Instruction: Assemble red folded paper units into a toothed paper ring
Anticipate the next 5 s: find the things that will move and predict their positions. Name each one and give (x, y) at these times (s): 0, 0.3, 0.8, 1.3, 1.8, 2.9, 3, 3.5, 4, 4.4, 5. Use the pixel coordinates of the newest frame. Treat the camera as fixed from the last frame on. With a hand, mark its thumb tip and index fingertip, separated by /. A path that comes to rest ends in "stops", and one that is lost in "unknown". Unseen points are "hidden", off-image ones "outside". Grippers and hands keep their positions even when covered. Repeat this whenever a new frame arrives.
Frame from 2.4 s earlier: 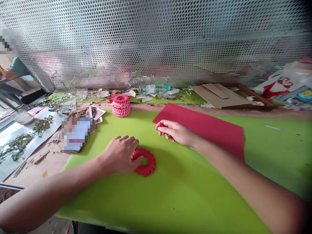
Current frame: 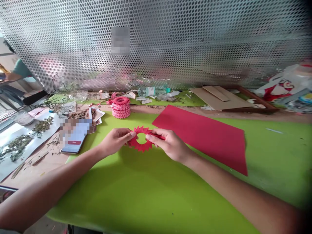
red toothed paper ring: (141, 138) (142, 137) (140, 139) (139, 137) (138, 138) (136, 142) (136, 142) (138, 143) stops
small red folded paper unit: hidden hidden (159, 137) (157, 137) (155, 140) (160, 138) (155, 135) (151, 135) (152, 136) (156, 136) (157, 134)
left hand: (139, 133)/(134, 143) (139, 132)/(134, 142) (136, 129)/(135, 136) (131, 124)/(134, 131) (130, 123)/(130, 132) (134, 130)/(133, 133) (134, 130)/(133, 133) (138, 131)/(136, 136) stops
right hand: (145, 136)/(144, 140) (147, 133)/(147, 139) (146, 137)/(145, 140) (143, 136)/(144, 141) (141, 139)/(142, 141) (151, 131)/(152, 133) (153, 129)/(152, 133) (149, 135)/(150, 133) (153, 136)/(149, 134) (152, 138)/(148, 135) (158, 134)/(155, 136)

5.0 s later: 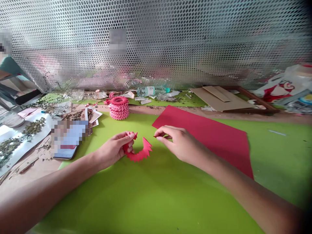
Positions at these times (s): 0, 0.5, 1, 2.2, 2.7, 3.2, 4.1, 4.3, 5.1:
red toothed paper ring: (138, 150) (144, 150) (146, 151) (145, 153) (144, 153) (143, 155) (143, 144) (145, 145) (146, 152)
small red folded paper unit: (157, 136) (146, 133) (145, 140) (144, 142) hidden hidden hidden hidden hidden
left hand: (137, 134)/(135, 139) (142, 139)/(139, 142) (140, 139)/(138, 142) (145, 142)/(140, 145) (146, 142)/(139, 145) (146, 143)/(139, 146) (140, 140)/(140, 138) (138, 143)/(140, 145) (140, 145)/(140, 154)
right hand: (158, 137)/(155, 139) (147, 133)/(147, 131) (148, 142)/(147, 137) (146, 144)/(148, 141) (146, 141)/(145, 146) (143, 144)/(144, 149) (149, 144)/(144, 142) (148, 148)/(143, 147) (148, 152)/(144, 152)

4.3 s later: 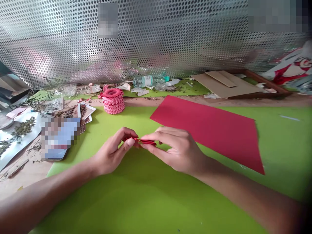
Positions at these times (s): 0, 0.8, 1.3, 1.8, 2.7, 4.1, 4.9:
red toothed paper ring: (141, 141) (142, 148) (142, 148) (143, 147) (140, 140) (140, 145) (140, 146)
left hand: (133, 139)/(136, 141) (134, 141)/(137, 151) (135, 141)/(137, 150) (138, 141)/(138, 149) (134, 132)/(133, 145) (134, 141)/(137, 130) (135, 139)/(138, 132)
right hand: (144, 144)/(139, 142) (144, 148)/(140, 149) (144, 148)/(141, 149) (143, 147)/(139, 147) (143, 136)/(139, 131) (139, 136)/(139, 139) (139, 138)/(140, 143)

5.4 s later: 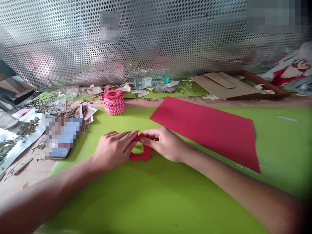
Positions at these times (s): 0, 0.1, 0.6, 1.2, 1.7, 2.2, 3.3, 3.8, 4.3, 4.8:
left hand: (134, 140)/(138, 133) (134, 140)/(138, 132) (140, 141)/(135, 148) (133, 130)/(133, 129) (138, 147)/(137, 137) (138, 149)/(140, 146) (134, 144)/(134, 146) (132, 147)/(132, 147) (135, 149)/(134, 150) (135, 143)/(132, 150)
right hand: (137, 140)/(140, 146) (137, 139)/(139, 145) (139, 140)/(141, 147) (150, 143)/(141, 139) (146, 144)/(142, 141) (146, 149)/(141, 148) (142, 147)/(140, 148) (142, 148)/(140, 148) (142, 149)/(139, 149) (139, 146)/(140, 150)

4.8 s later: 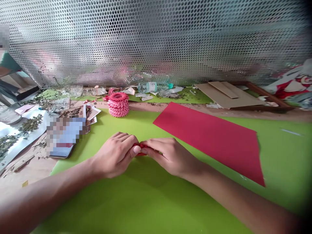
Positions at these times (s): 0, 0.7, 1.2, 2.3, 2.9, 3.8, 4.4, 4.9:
red toothed paper ring: (142, 149) (141, 149) (141, 147) (138, 147) (142, 144) (141, 148) (141, 140) (141, 142)
left hand: (139, 148)/(135, 154) (134, 138)/(125, 149) (135, 136)/(127, 148) (134, 141)/(137, 131) (139, 141)/(133, 146) (142, 139)/(134, 146) (138, 133)/(137, 134) (138, 137)/(135, 144)
right hand: (142, 150)/(143, 154) (145, 142)/(144, 148) (143, 138)/(139, 142) (141, 139)/(138, 134) (146, 136)/(142, 133) (143, 136)/(147, 147) (144, 136)/(144, 139) (143, 141)/(144, 143)

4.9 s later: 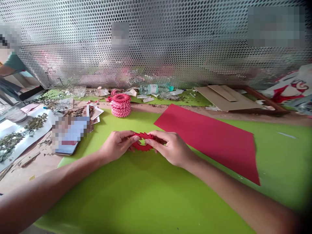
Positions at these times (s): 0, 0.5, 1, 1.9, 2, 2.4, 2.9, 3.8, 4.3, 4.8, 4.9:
left hand: (140, 137)/(137, 144) (140, 132)/(138, 140) (141, 142)/(139, 140) (138, 145)/(140, 144) (138, 146)/(140, 144) (137, 146)/(139, 144) (138, 146)/(140, 145) (138, 141)/(140, 143) (140, 135)/(138, 142) stops
right hand: (145, 140)/(145, 143) (147, 135)/(147, 139) (147, 144)/(145, 143) (149, 148)/(146, 147) (150, 148)/(146, 147) (149, 148)/(146, 146) (149, 149)/(146, 147) (146, 144)/(147, 151) (148, 137)/(144, 136) (147, 137)/(142, 135) (146, 137)/(142, 135)

